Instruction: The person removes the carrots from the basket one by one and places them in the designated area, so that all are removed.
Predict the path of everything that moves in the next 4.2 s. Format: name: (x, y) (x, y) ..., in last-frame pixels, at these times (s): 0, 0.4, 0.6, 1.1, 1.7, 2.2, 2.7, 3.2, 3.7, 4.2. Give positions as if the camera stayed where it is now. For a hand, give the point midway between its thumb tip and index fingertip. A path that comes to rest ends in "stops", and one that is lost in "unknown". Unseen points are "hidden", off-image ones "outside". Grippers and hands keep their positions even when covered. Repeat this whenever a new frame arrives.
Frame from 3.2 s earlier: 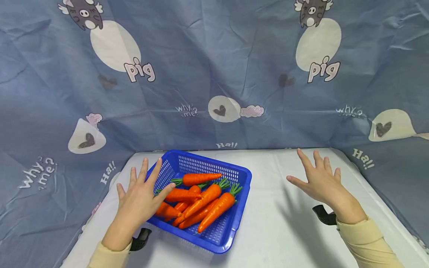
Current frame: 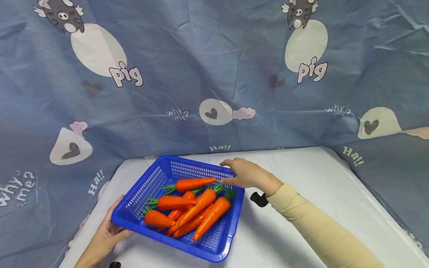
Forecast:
right hand: (217, 174) (211, 177) (208, 178) (196, 182) (181, 189) (173, 197) (170, 201) (167, 207) (169, 206) (172, 197)

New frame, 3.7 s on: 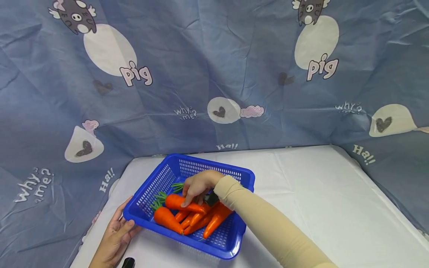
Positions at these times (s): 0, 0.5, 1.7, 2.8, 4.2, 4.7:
orange toy carrot: (182, 203) (183, 193) (206, 169) (266, 165) (275, 180) (277, 184)
right hand: (178, 203) (181, 195) (203, 171) (262, 167) (271, 183) (274, 187)

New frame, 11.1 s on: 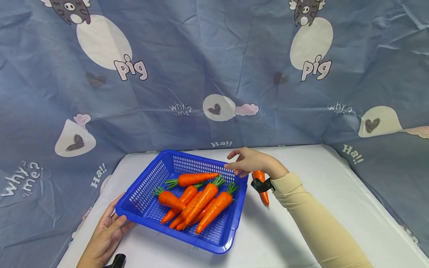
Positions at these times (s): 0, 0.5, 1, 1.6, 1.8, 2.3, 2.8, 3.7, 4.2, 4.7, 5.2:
orange toy carrot: (172, 200) (172, 200) (172, 200) (172, 200) (172, 200) (172, 200) (171, 203) (172, 198) (177, 188) (187, 178) (204, 169)
right hand: (222, 163) (202, 169) (183, 179) (172, 187) (169, 190) (166, 198) (165, 204) (167, 198) (173, 187) (184, 176) (201, 168)

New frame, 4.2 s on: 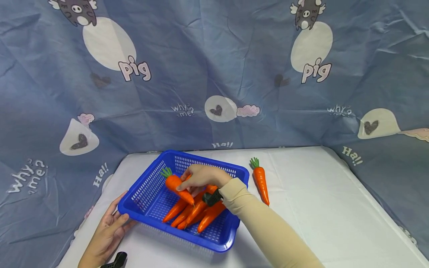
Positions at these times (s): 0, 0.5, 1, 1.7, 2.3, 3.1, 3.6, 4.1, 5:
orange toy carrot: (179, 188) (189, 177) (207, 169) (226, 163) (242, 163) (268, 169) (276, 175) (277, 179) (275, 180)
right hand: (175, 186) (186, 176) (202, 168) (221, 161) (238, 161) (263, 167) (271, 174) (273, 179) (271, 179)

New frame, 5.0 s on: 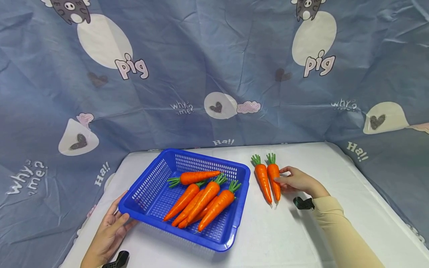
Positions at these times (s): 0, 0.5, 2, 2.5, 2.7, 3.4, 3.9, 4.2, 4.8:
orange toy carrot: (274, 179) (277, 179) (262, 174) stops
right hand: (273, 177) (272, 178) (264, 160) (246, 158) (239, 158) (216, 164) (204, 169) (199, 171) (191, 174)

